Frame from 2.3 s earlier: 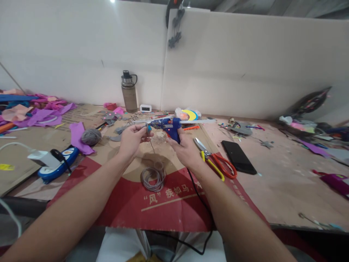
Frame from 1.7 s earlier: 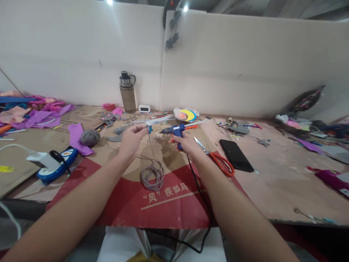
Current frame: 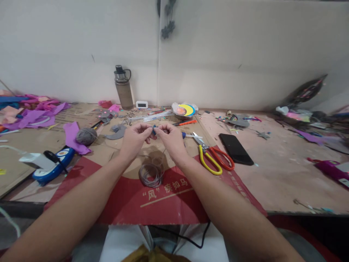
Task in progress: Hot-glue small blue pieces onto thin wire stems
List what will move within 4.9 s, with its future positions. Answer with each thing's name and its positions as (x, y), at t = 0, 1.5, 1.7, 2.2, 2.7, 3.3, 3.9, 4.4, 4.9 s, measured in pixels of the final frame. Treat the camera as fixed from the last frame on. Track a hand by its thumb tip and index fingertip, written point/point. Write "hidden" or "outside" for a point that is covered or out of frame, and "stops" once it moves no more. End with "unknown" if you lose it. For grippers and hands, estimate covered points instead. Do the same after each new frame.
blue hot glue gun: (183, 135) (183, 135) (183, 135) (183, 135) (183, 135) (183, 135) (173, 135) (176, 116) (172, 118)
small blue star piece: (154, 131) (153, 132) (154, 132) (158, 134) (151, 132) (112, 111) (138, 120) (142, 123) (142, 123)
coiled grey string: (151, 174) (151, 174) (150, 174) (151, 174) (150, 174) (152, 170) (155, 167) stops
left hand: (153, 128)/(153, 129) (154, 129)/(152, 131) (153, 129)/(153, 131) (158, 131)/(157, 132) (152, 129)/(150, 131) (111, 112)/(108, 112) (136, 118)/(134, 120) (142, 120)/(139, 124) (141, 121)/(140, 124)
right hand: (155, 127)/(157, 131) (156, 130)/(159, 131) (157, 129)/(157, 128) (160, 130)/(159, 132) (158, 131)/(159, 134) (170, 116)/(164, 122) (175, 143)/(178, 142) (172, 130)/(175, 120) unknown

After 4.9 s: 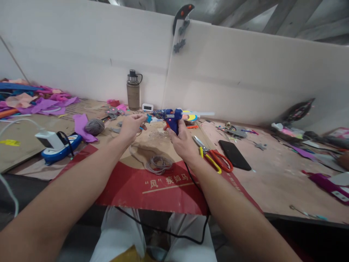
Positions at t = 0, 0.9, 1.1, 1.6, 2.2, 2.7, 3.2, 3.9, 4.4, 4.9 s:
blue hot glue gun: (178, 116) (171, 119) (169, 120) (169, 120) (169, 119) (180, 121) hidden hidden hidden (188, 134)
small blue star piece: (149, 119) (151, 120) (150, 120) (150, 120) (151, 120) (148, 118) (157, 120) (160, 126) stops
left hand: (148, 117)/(147, 119) (150, 117)/(149, 121) (149, 117)/(149, 120) (150, 117)/(149, 120) (149, 117)/(149, 121) (147, 117)/(143, 119) (154, 120)/(154, 120) (160, 124)/(158, 126) (164, 123)/(162, 126) (163, 125)/(161, 128)

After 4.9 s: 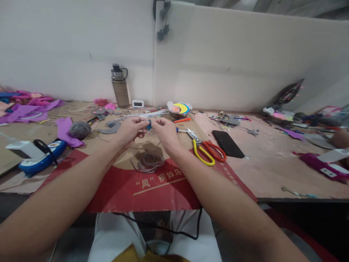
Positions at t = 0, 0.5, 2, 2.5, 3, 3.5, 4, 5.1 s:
blue hot glue gun: (178, 130) hidden (167, 130) (164, 109) (159, 113) (158, 113) (158, 114) (168, 124)
small blue star piece: (149, 125) (151, 125) (136, 112) (133, 112) (135, 115) (136, 114) (136, 115) (139, 116)
left hand: (151, 123)/(149, 125) (153, 123)/(150, 125) (135, 111)/(134, 111) (134, 111)/(131, 113) (136, 112)/(133, 114) (136, 112)/(133, 115) (136, 113)/(133, 115) (139, 115)/(137, 115)
right hand: (152, 123)/(152, 126) (154, 122)/(154, 126) (170, 139)/(171, 139) (161, 125)/(158, 115) (156, 125)/(155, 119) (155, 126)/(154, 115) (155, 126)/(153, 116) (167, 128)/(170, 131)

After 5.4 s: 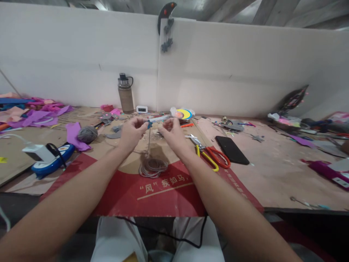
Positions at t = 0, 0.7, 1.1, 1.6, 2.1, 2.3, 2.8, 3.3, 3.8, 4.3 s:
small blue star piece: (149, 124) (154, 128) (156, 128) (153, 129) (154, 129) (154, 130) (155, 130) (155, 130) (156, 130) (153, 128)
left hand: (149, 123)/(147, 123) (155, 126)/(153, 127) (157, 126)/(155, 126) (155, 127)/(153, 128) (154, 127)/(152, 129) (155, 127)/(153, 129) (156, 128)/(153, 129) (157, 127)/(154, 129) (158, 128)/(155, 131) (155, 126)/(152, 128)
right hand: (161, 127)/(166, 125) (156, 126)/(155, 127) (160, 126)/(159, 128) (156, 127)/(156, 127) (157, 126)/(157, 128) (158, 125)/(158, 129) (159, 123)/(161, 132) (158, 127)/(158, 127) (159, 128)/(158, 129) (159, 128)/(160, 129)

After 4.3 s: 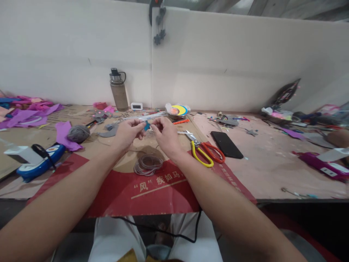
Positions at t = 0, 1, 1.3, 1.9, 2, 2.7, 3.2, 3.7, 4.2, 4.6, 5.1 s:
blue hot glue gun: hidden (168, 133) (166, 128) (160, 115) (159, 116) (157, 118) (156, 118) (156, 118) (169, 121) hidden hidden
small blue star piece: (147, 126) (136, 119) (136, 119) (134, 120) (135, 120) (136, 121) (137, 122) (137, 122) (138, 122) (143, 125) (148, 128)
left hand: (148, 123)/(145, 126) (135, 117)/(134, 118) (136, 118)/(134, 120) (135, 118)/(132, 121) (135, 118)/(132, 121) (136, 119)/(134, 122) (136, 119)/(134, 122) (136, 119)/(135, 122) (137, 120)/(134, 121) (143, 124)/(141, 124) (149, 126)/(146, 127)
right hand: (153, 125)/(153, 127) (164, 132)/(171, 134) unknown

